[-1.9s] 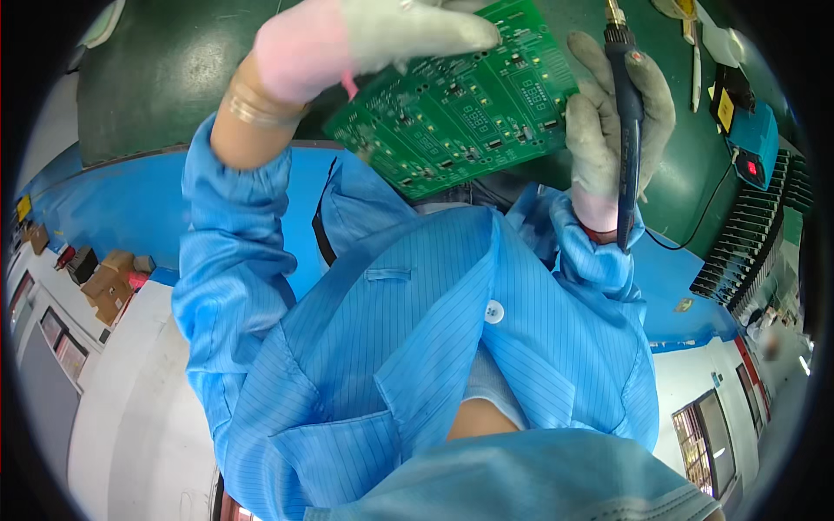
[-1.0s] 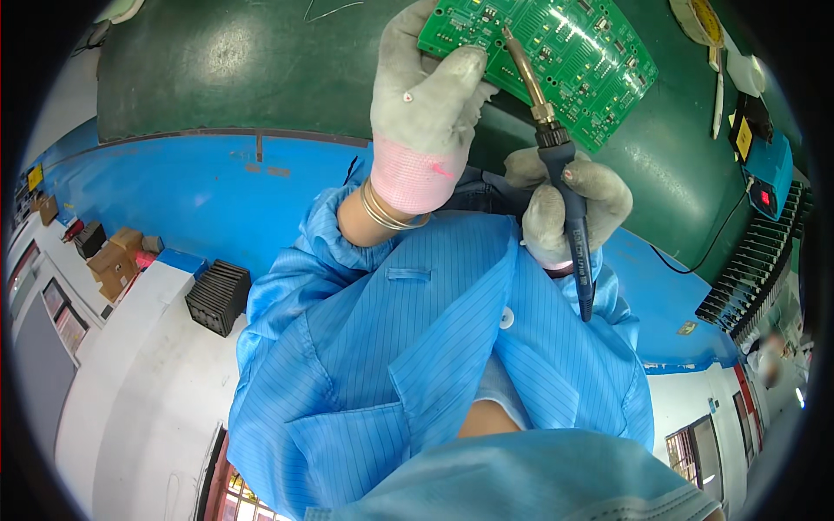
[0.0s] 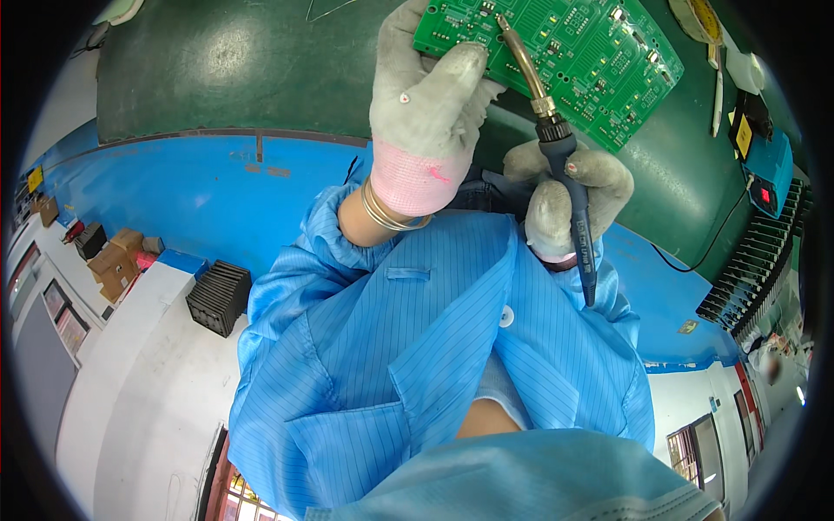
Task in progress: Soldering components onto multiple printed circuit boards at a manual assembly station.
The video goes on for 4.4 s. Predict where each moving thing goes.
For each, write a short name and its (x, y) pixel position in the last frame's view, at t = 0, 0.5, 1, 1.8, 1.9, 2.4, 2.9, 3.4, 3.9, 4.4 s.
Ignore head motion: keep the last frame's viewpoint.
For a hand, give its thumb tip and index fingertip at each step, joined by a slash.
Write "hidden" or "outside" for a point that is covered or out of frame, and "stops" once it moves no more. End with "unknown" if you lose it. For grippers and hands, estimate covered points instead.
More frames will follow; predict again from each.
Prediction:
green circuit board panel: (563, 55) (555, 102) (547, 104) (516, 96) (515, 97) (519, 101) (522, 93) (525, 87) (528, 103) (528, 92)
soldering iron with dark handle: (562, 156) (714, 187) (686, 157) (683, 144) (686, 143) (686, 141) (688, 136) (686, 137) (706, 159) (704, 162)
left hand: (479, 53)/outside (500, 62)/(510, 1) (377, 64)/outside (391, 102)/(412, 56) (390, 99)/(411, 55) (395, 107)/(415, 61) (393, 115)/(415, 56) (397, 113)/(420, 56) (375, 102)/(408, 54) (373, 100)/(392, 64)
right hand: (542, 197)/(567, 155) (632, 169)/(734, 194) (655, 147)/(692, 132) (649, 167)/(697, 130) (651, 162)/(701, 130) (649, 164)/(702, 131) (650, 164)/(701, 133) (649, 158)/(700, 127) (672, 185)/(723, 146) (671, 180)/(715, 140)

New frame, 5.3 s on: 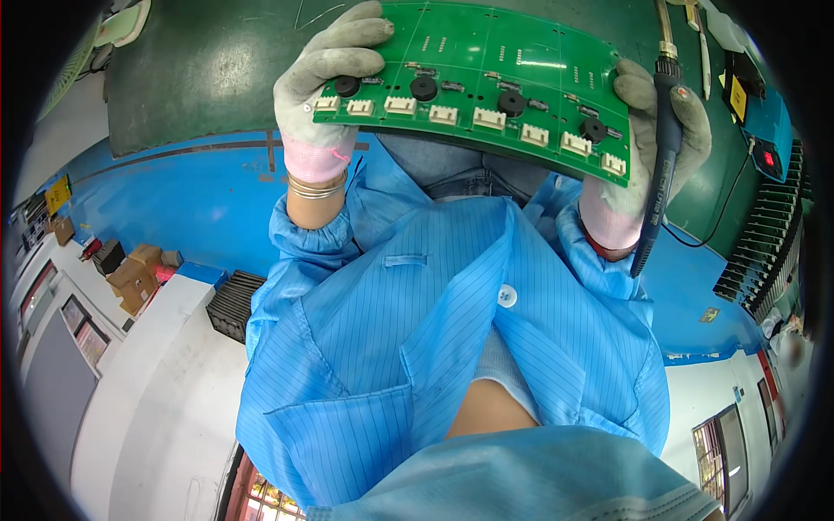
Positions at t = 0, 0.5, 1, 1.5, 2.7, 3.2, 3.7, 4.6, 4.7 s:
green circuit board panel: (485, 78) (476, 84) (484, 91) (479, 86) (507, 71) (518, 71) (515, 75) (538, 69) (549, 59)
soldering iron with dark handle: (669, 115) (673, 117) (678, 117) (669, 121) (669, 94) (681, 96) (690, 108) (700, 130) (703, 124)
left hand: (365, 97)/(364, 69) (362, 81)/(378, 71) (373, 131)/(397, 107) (373, 95)/(367, 26) (409, 86)/(402, 47) (426, 118)/(409, 70) (418, 123)/(394, 80) (407, 86)/(393, 46) (415, 80)/(403, 43)
right hand: (612, 107)/(680, 94) (598, 131)/(690, 113) (606, 142)/(695, 113) (601, 135)/(685, 108) (653, 105)/(673, 74) (665, 105)/(697, 90) (651, 107)/(706, 101) (639, 116)/(713, 117) (663, 105)/(716, 103)

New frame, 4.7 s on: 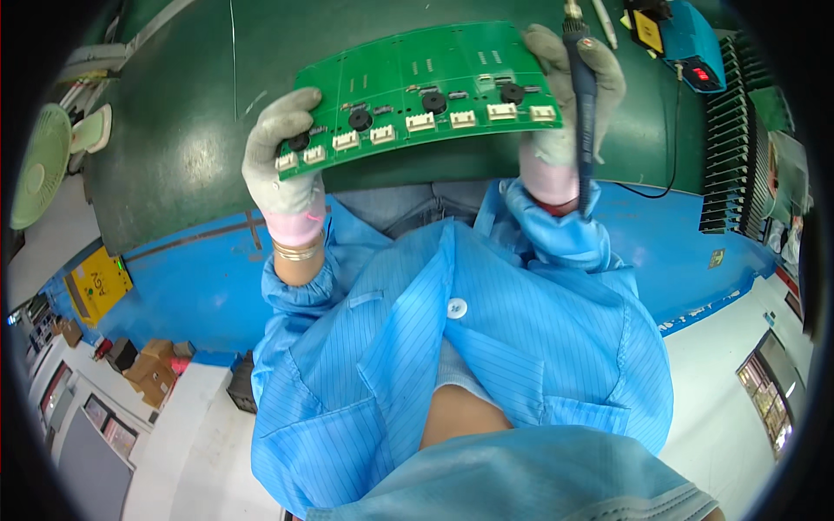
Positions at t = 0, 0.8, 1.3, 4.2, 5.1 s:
soldering iron with dark handle: (582, 72) hidden (785, 166) (589, 123) (440, 77)
green circuit board panel: hidden hidden hidden (131, 153) (386, 129)
black circuit board carrier tray: hidden hidden hidden (41, 329) (359, 197)
left hand: (322, 148)/(307, 121) (465, 125)/(485, 97) (449, 128)/(467, 105) (181, 219)/(191, 177) (328, 75)/(305, 57)

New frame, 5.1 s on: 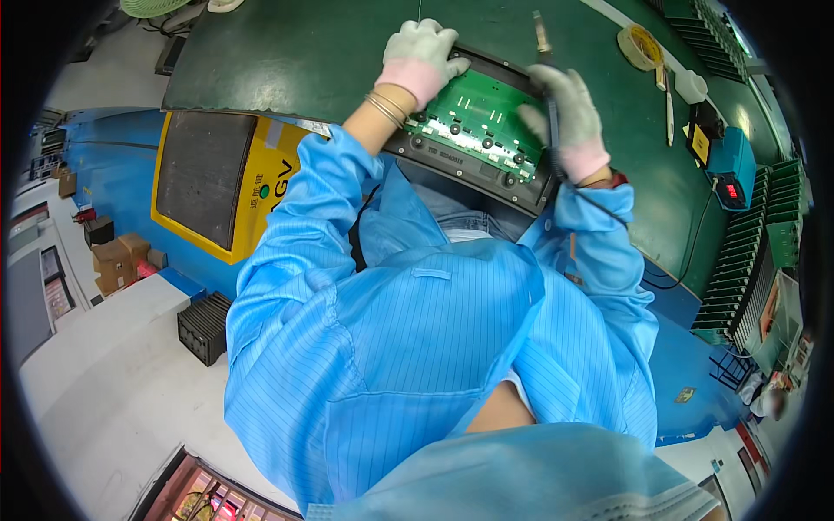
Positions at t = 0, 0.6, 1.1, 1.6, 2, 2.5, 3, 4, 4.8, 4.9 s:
soldering iron with dark handle: (551, 98) (544, 85) (641, 145) (562, 122) (569, 158) (596, 164) (616, 170) (645, 170) (635, 188) (634, 189)
green circuit board panel: (480, 124) (481, 111) (609, 87) (544, 99) (564, 116) (554, 132) (527, 165) stops
black circuit board carrier tray: (472, 133) (433, 111) (179, 129) (211, 207) (222, 180) stops
thin silver solder wire: (420, 10) (420, 10) (420, 10) (420, 10) (420, 10) (420, 10) (411, 28) (575, 120) (587, 137) (587, 139)
left hand: (465, 58)/(455, 36) (390, 129)/(381, 118) (176, 216)/(172, 198) (253, 175)/(246, 181) (295, 183)/(298, 187) (325, 174)/(338, 174) (409, 51)/(413, 47) (562, 117)/(568, 112) (576, 135)/(583, 131) (576, 138)/(583, 134)
right hand: (530, 108)/(534, 70) (530, 97)/(516, 58) (629, 129)/(643, 120) (552, 131)/(547, 118) (549, 153)/(563, 138) (571, 160)/(590, 154) (587, 173)/(612, 165) (643, 185)/(647, 166) (637, 192)/(638, 185) (636, 193)/(637, 187)

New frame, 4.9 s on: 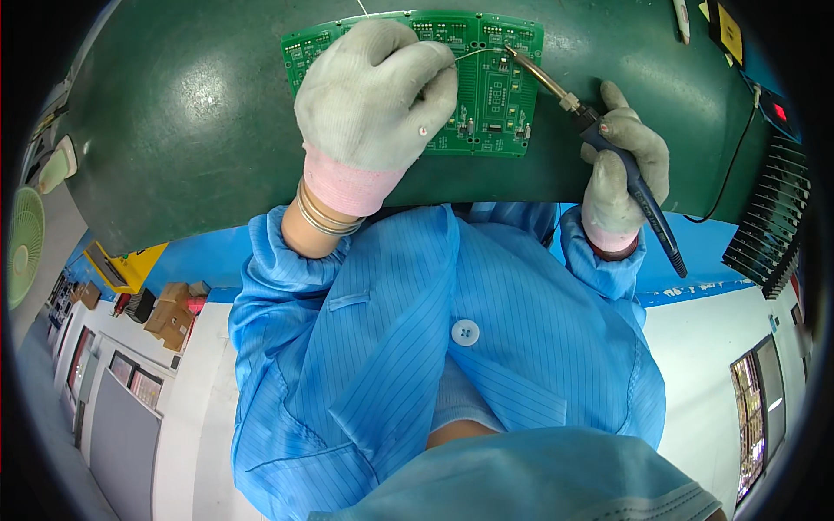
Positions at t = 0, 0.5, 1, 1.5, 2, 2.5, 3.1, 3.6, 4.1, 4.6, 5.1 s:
soldering iron with dark handle: (599, 138) (637, 156) (558, 135) (548, 125) (561, 130) (432, 101) (409, 100) (349, 109) (323, 109) (324, 107) (530, 81)
thin silver solder wire: (463, 56) (465, 63) (411, 60) (412, 56) (347, 61) (293, 68) (296, 64) (244, 84) (241, 79) (245, 78) (126, 117)
left hand: (435, 70)/(443, 58) (446, 74)/(455, 62) (390, 75)/(396, 63) (395, 73)/(397, 59) (324, 79)/(325, 66) (265, 90)/(264, 77) (271, 87)/(266, 74) (216, 109)/(213, 99) (216, 104)/(208, 100) (212, 106)/(204, 102) (208, 134)/(144, 103)
right hand: (602, 154)/(609, 123) (646, 191)/(653, 142) (562, 154)/(567, 108) (544, 138)/(556, 104) (580, 173)/(581, 107) (418, 113)/(434, 69) (389, 114)/(417, 66) (336, 134)/(368, 65) (324, 122)/(307, 89) (328, 119)/(312, 89) (461, 82)/(528, 30)

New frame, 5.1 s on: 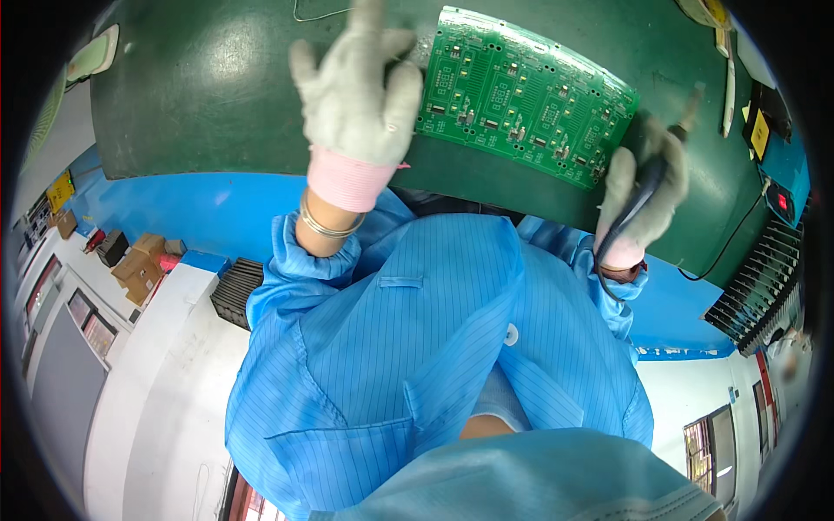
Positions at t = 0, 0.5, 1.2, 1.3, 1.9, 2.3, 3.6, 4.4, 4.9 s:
soldering iron with dark handle: (659, 167) (679, 176) (708, 225) (711, 229) (712, 229) (710, 215) (714, 230) stops
green circuit board panel: (526, 96) (515, 80) (507, 93) (503, 92) (521, 96) (536, 96) (521, 103) (491, 97) (508, 98)
left hand: (410, 72)/outside (380, 95)/(305, 9) (373, 104)/(320, 20) (372, 107)/(320, 22) (365, 114)/(325, 22) (366, 135)/(317, 23) (353, 144)/(311, 29) (346, 136)/(312, 32) (350, 128)/(315, 23)
right hand: (621, 148)/(667, 137) (637, 176)/(697, 158) (648, 234)/(734, 217) (651, 240)/(737, 223) (665, 245)/(743, 220) (668, 219)/(738, 206) (670, 237)/(751, 232) (665, 259)/(742, 230) (670, 257)/(745, 225)

